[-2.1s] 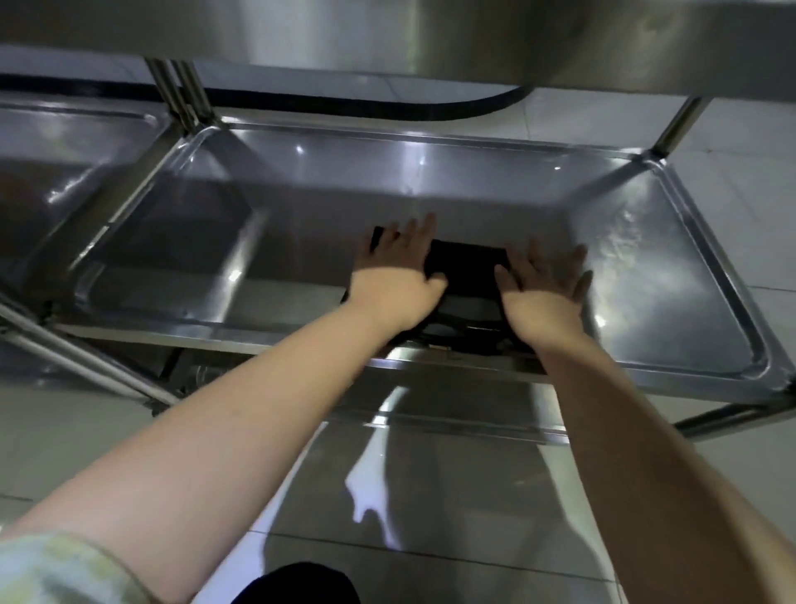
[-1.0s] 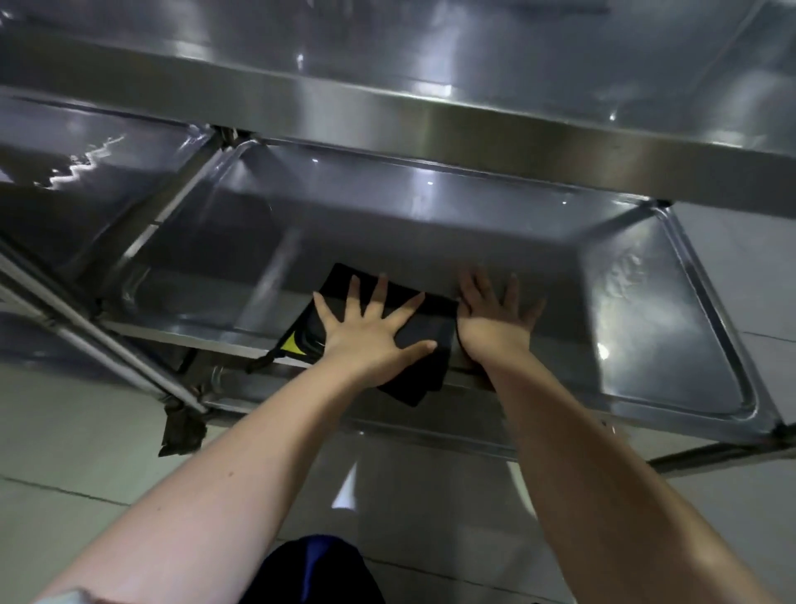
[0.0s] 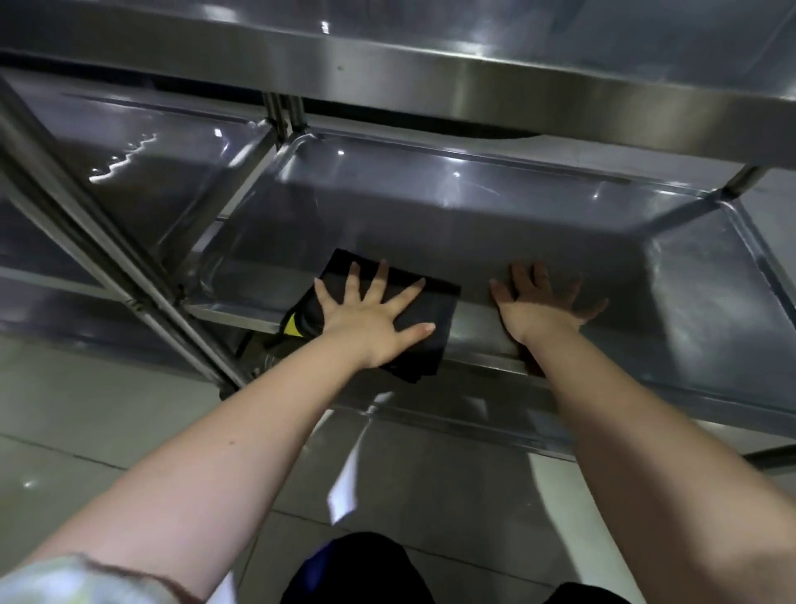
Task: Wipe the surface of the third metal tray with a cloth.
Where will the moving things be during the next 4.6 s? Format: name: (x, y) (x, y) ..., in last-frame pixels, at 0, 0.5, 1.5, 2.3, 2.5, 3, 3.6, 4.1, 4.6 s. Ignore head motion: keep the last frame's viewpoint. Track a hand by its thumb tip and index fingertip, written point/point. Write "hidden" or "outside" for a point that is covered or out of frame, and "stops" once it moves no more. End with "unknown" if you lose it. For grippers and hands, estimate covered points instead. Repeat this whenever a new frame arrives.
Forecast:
black folded cloth with yellow corner: (376, 311) (323, 262) (287, 227) (282, 272) (290, 280) (389, 289) (510, 308) (557, 315) (647, 532)
left hand: (431, 323)/(420, 276) (369, 263)/(352, 227) (333, 235)/(317, 199) (319, 291)/(308, 243) (342, 295)/(324, 247) (444, 304)/(420, 255) (502, 270)/(496, 242) (548, 263)/(541, 247) (629, 477)/(618, 462)
right hand: (491, 280)/(511, 257) (424, 288)/(447, 254) (422, 296)/(432, 260) (423, 294)/(436, 262) (424, 293)/(435, 261) (545, 306)/(553, 278) (527, 285)/(530, 265) (610, 281)/(601, 265) (691, 500)/(674, 482)

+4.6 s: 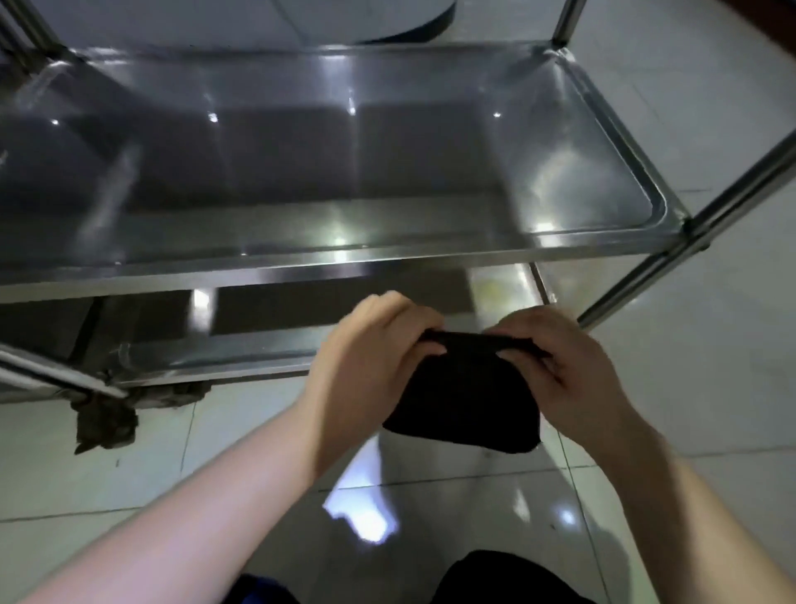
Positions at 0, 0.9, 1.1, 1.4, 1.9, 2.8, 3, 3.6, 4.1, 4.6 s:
black folded cloth with yellow corner: (465, 389) (461, 317) (460, 317) (456, 295) (462, 319) (457, 331) (507, 329) (494, 281) (495, 320) (489, 267)
left hand: (437, 338)/(436, 328) (395, 307)/(395, 281) (396, 308)/(397, 284) (396, 307)/(396, 283) (396, 308)/(397, 284) (398, 313)/(396, 288) (400, 314)/(397, 288) (406, 319)/(402, 292) stops
right hand: (505, 343)/(482, 329) (440, 334)/(443, 305) (438, 335)/(441, 302) (421, 290)/(427, 263) (432, 320)/(434, 290) (427, 335)/(430, 302) (475, 331)/(480, 300) (463, 279)/(470, 255) (461, 320)/(468, 290) (457, 266)/(464, 243)

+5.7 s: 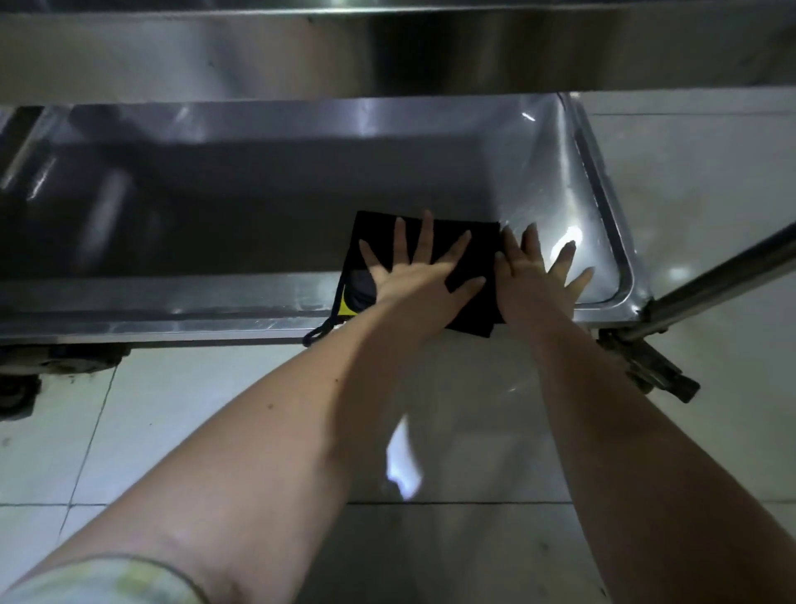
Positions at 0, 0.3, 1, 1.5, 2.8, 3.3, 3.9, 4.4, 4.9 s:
black folded cloth with yellow corner: (420, 269) (315, 246) (288, 282) (264, 218) (189, 287) (168, 216) (97, 263) (100, 289) (65, 223)
left hand: (482, 279)/(470, 233) (369, 251)/(351, 206) (342, 291)/(334, 244) (319, 218)/(301, 177) (236, 295)/(228, 247) (220, 215)/(206, 177) (154, 267)/(142, 222) (150, 295)/(143, 248) (114, 227)/(107, 189)
right hand: (503, 254)/(510, 225) (481, 262)/(501, 229) (378, 239)/(382, 188) (350, 249)/(364, 210) (276, 235)/(286, 204) (263, 255)/(277, 210) (264, 256)/(278, 210) (192, 233)/(200, 192) (176, 274)/(187, 220)

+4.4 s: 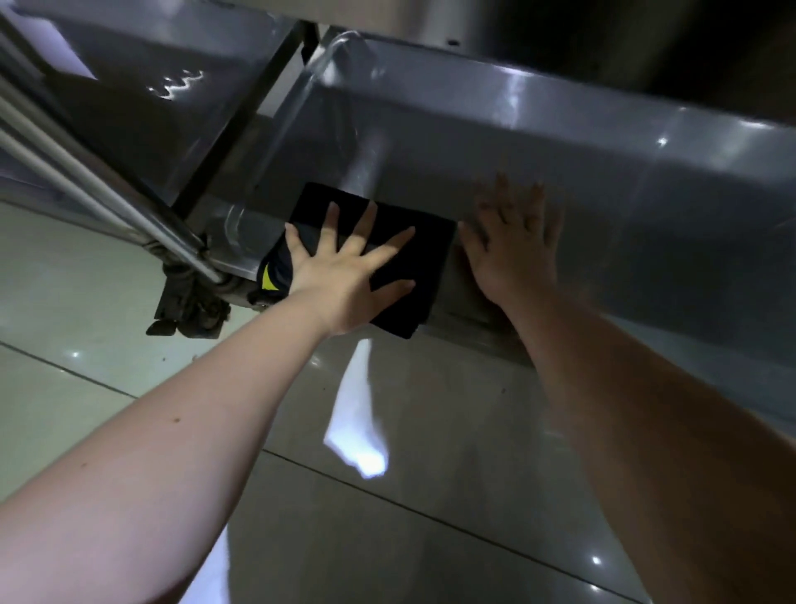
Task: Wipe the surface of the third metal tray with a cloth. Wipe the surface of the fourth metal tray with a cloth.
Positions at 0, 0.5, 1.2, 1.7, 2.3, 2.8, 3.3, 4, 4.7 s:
black folded cloth with yellow corner: (361, 257) (328, 173) (288, 250) (434, 266) (473, 272) (576, 308) (609, 327) hidden hidden
left hand: (409, 279)/(409, 225) (376, 191)/(373, 148) (346, 272)/(338, 218) (495, 302)/(490, 240) (537, 310)/(522, 243) (542, 259)/(545, 230) (564, 285)/(568, 269) unknown
right hand: (462, 225)/(478, 181) (428, 261)/(448, 204) (452, 289)/(459, 235) (548, 324)/(564, 267) (646, 344)/(667, 288) (615, 273)/(627, 232) (663, 300)/(661, 287) unknown

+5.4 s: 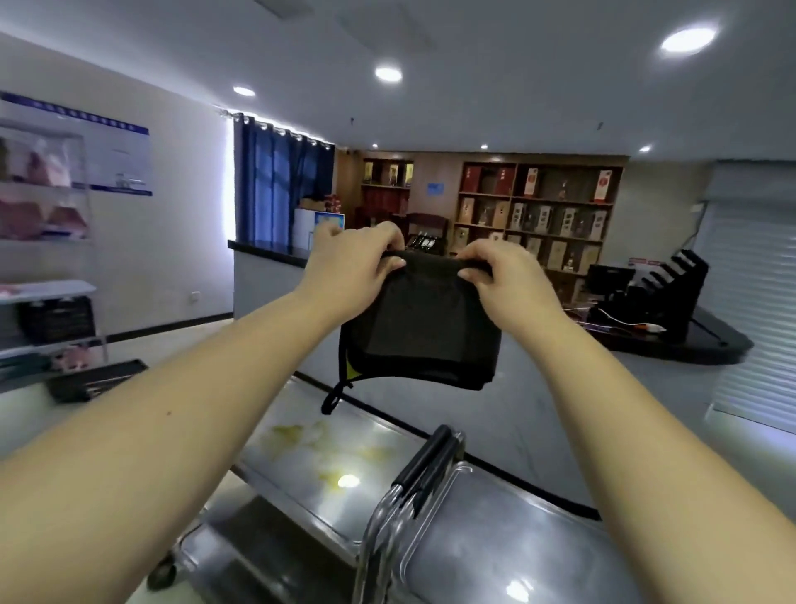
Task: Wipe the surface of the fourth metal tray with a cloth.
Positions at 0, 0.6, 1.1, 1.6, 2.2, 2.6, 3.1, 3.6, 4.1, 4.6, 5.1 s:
black folded cloth with yellow corner: (420, 321) (274, 392) (297, 405) (329, 373) (318, 437) (321, 506) (332, 489) (373, 452) (374, 444) (413, 451) (387, 438)
left hand: (402, 249)/(399, 242) (264, 358)/(265, 359) (288, 383)/(287, 386) (321, 358)/(323, 361) (319, 428)/(317, 424) (318, 458)/(330, 455) (327, 445)/(338, 435) (332, 442)/(343, 431) stops
right hand: (462, 266)/(453, 255) (309, 376)/(311, 376) (323, 399)/(320, 396) (349, 375)/(346, 371) (334, 442)/(330, 435) (333, 497)/(352, 490) (323, 478)/(344, 474) (360, 444)/(377, 439) (364, 435)/(379, 428) (400, 441)/(417, 438) (373, 429)/(387, 422)

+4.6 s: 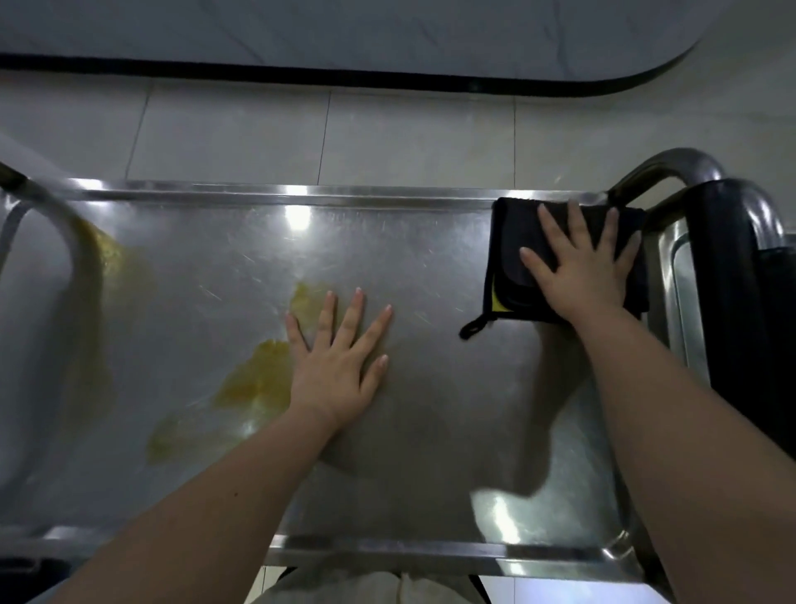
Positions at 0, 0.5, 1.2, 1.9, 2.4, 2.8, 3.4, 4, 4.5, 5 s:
black folded cloth with yellow corner: (567, 260) (481, 252) (543, 434) (479, 498) (453, 420) (427, 296) (420, 251) (412, 383) (516, 254) (554, 461)
left hand: (383, 352)/(383, 306) (385, 353)/(385, 308) (387, 353)/(387, 305) (377, 346)/(379, 299) (319, 319)/(317, 276) (318, 316)/(315, 274) (316, 317)/(314, 274) (319, 320)/(314, 276) (320, 315)/(316, 272) (327, 317)/(323, 274)
right hand: (524, 250)/(545, 212) (437, 248)/(453, 203) (498, 415)/(513, 365) (423, 501)/(444, 440) (399, 406)/(417, 352) (377, 295)/(397, 248) (368, 243)/(389, 200) (362, 371)/(378, 323) (470, 249)/(493, 206) (504, 449)/(530, 399)

